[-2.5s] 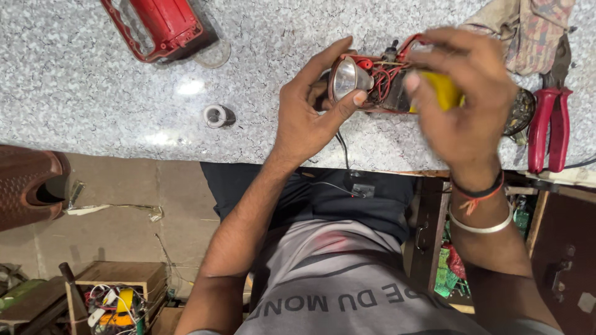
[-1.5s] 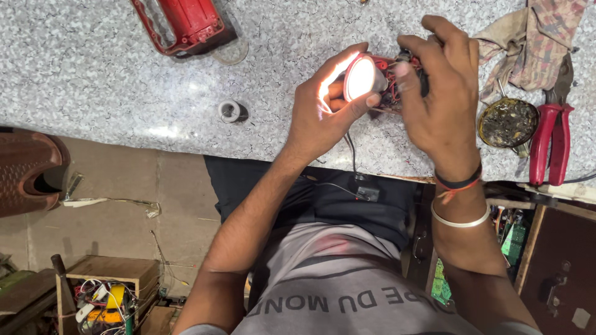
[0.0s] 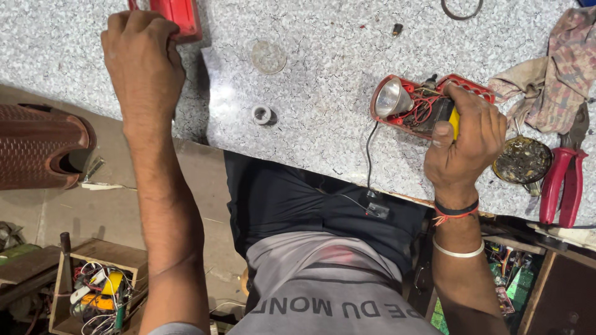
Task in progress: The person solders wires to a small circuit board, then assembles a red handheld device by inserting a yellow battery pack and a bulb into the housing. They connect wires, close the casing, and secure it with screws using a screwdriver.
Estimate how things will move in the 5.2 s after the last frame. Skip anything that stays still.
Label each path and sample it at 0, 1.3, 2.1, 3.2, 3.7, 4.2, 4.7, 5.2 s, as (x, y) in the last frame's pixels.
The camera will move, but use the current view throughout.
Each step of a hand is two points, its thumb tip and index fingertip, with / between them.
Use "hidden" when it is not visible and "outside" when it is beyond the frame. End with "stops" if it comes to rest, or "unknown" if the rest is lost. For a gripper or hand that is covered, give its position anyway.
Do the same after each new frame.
red casing half with handle: (175, 17) outside stops
clear round lens: (268, 57) (315, 75) hidden hidden hidden (402, 172) (400, 175) (405, 165)
left hand: (168, 44)/(172, 26) (290, 34)/(312, 50) (329, 274)/(481, 217) outside/(452, 241) (267, 139)/(334, 87) (402, 180)/(396, 139) (400, 151)/(400, 167) (384, 143)/(399, 140)
right hand: (443, 127)/(450, 91) (450, 125)/(455, 90) (444, 227)/(421, 132) (390, 328)/(420, 283) (355, 237)/(366, 198) (415, 168)/(401, 178) (412, 174)/(394, 185) (456, 152)/(447, 159)

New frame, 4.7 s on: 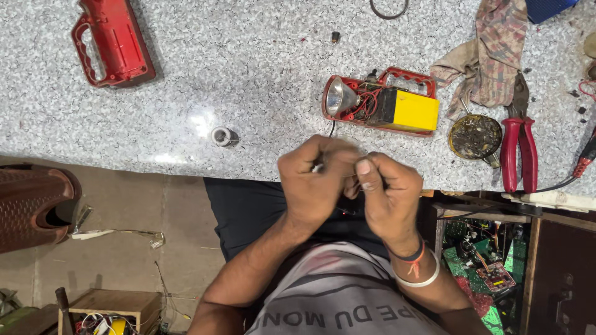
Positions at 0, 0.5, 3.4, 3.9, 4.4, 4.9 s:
clear round lens: (346, 166) (350, 155) hidden hidden hidden (364, 15)
patterned cloth rag: (489, 54) (489, 54) (374, 28) (372, 27) (474, 19) (480, 29)
left hand: (339, 143)/(347, 158) (323, 138)/(343, 133) outside (378, 2)/outside outside (371, 11)/(370, 27)
right hand: (359, 162)/(348, 176) (398, 135)/(392, 143) unknown

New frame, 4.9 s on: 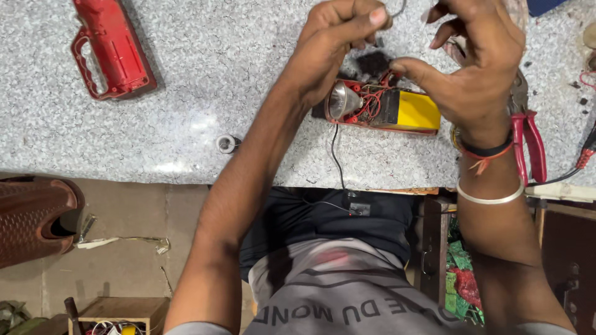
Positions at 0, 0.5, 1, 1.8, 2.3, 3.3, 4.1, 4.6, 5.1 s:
red flashlight body with yellow battery and bulb: (384, 106) (384, 106) (363, 93) (365, 96) (368, 98) (382, 115) stops
clear round lens: (372, 20) (331, 100) (329, 97) (329, 96) (329, 96) (328, 115) (331, 114) stops
left hand: (380, 17)/(379, 31) (337, 133)/(317, 54) (341, 130)/(330, 74) (344, 128)/(330, 73) (343, 128)/(329, 73) (337, 132)/(337, 93) (337, 133)/(337, 96) (339, 132)/(333, 87) (349, 132)/(338, 86)
right hand: (394, 70)/(433, 6) (353, 113)/(363, 39) (331, 119)/(326, 43) (339, 113)/(329, 40) (347, 107)/(342, 36) (472, 94)/(486, 63) (390, 125)/(405, 95) (396, 147)/(412, 103) (392, 147)/(416, 87)

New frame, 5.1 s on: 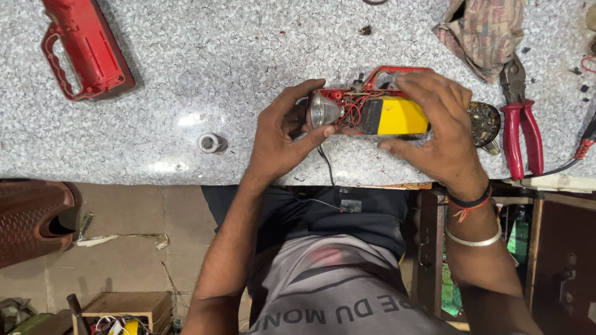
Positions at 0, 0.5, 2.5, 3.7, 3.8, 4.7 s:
red flashlight body with yellow battery and bulb: (370, 111) (355, 111) (391, 129) (391, 129) (391, 129) (373, 121)
red casing half with handle: (86, 48) (86, 48) (98, 63) (463, 73) (441, 76) (399, 86)
clear round lens: (316, 110) (316, 112) (331, 99) hidden hidden (330, 107)
left hand: (332, 130)/(319, 81) (335, 136)/(322, 81) (56, 44)/(44, 42) (432, 76)/(422, 20) (423, 75)/(426, 18) (345, 149)/(337, 71)
right hand: (377, 145)/(400, 82) (353, 96)/(357, 71) (439, 104)/(437, 74) (490, 137)/(450, 40) (460, 140)/(455, 35) (392, 132)/(404, 60)

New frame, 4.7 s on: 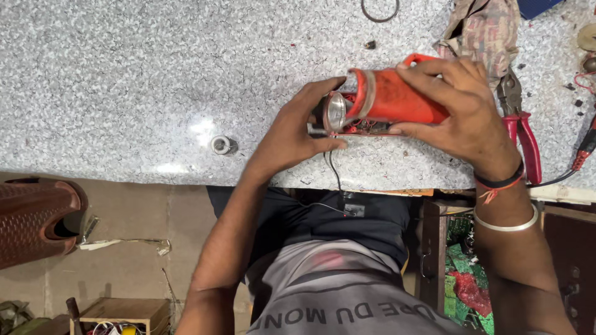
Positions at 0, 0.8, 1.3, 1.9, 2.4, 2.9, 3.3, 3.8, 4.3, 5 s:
red flashlight body with yellow battery and bulb: (374, 125) (376, 126) (380, 123) (378, 123) (382, 120) (390, 116) (361, 112) (367, 103) (374, 103) (370, 121)
red casing half with handle: (399, 94) (381, 110) (382, 108) (380, 109) (384, 109) (391, 104) (363, 88) (367, 88) (374, 93) (370, 130)
left hand: (348, 151)/(341, 78) (352, 143)/(343, 84) (354, 143)/(346, 86) (353, 142)/(345, 85) (358, 144)/(354, 84) (361, 138)/(358, 79) (327, 123)/(328, 77) (334, 125)/(329, 66) (345, 126)/(337, 66) (340, 153)/(330, 110)
right hand: (392, 137)/(403, 69) (383, 149)/(380, 89) (383, 148)/(378, 88) (387, 145)/(381, 82) (392, 142)/(404, 82) (401, 144)/(423, 71) (389, 139)/(433, 60) (399, 126)/(426, 66) (416, 105)/(420, 76) (388, 143)/(404, 100)

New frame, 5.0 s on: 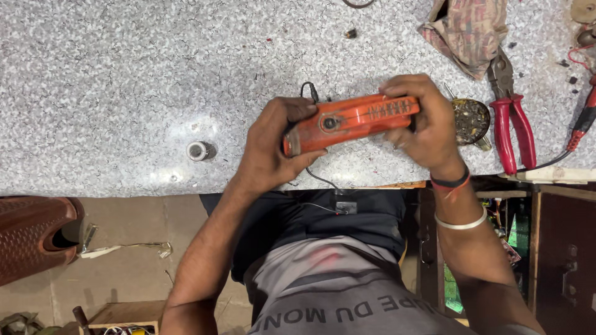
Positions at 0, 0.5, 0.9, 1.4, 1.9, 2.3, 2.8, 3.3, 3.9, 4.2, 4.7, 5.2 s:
red flashlight body with yellow battery and bulb: (352, 121) (361, 114) (356, 111) (357, 113) (361, 114) (362, 106) (364, 105) (356, 102) (349, 110) (351, 118) (355, 111) (357, 115)
red casing half with handle: (354, 130) (359, 140) (355, 127) (362, 124) (364, 121) (362, 106) (364, 105) (360, 109) (353, 117) (353, 126) (357, 117) (358, 120)
left hand: (324, 155)/(310, 112) (325, 148)/(323, 134) (311, 152)/(307, 104) (333, 160)/(311, 111) (333, 155)/(311, 110) (320, 142)/(308, 104) (326, 141)/(311, 101) (336, 148)/(310, 103) (331, 157)/(305, 113) (327, 159)/(309, 109) (328, 150)/(309, 108) (333, 152)/(314, 105)
right hand: (374, 142)/(387, 96) (359, 158)/(373, 135) (345, 152)/(365, 149) (411, 112)/(414, 119) (407, 41)/(369, 57) (427, 81)/(388, 50) (421, 95)/(396, 48) (402, 77)/(387, 53) (288, 27)/(282, 11) unknown

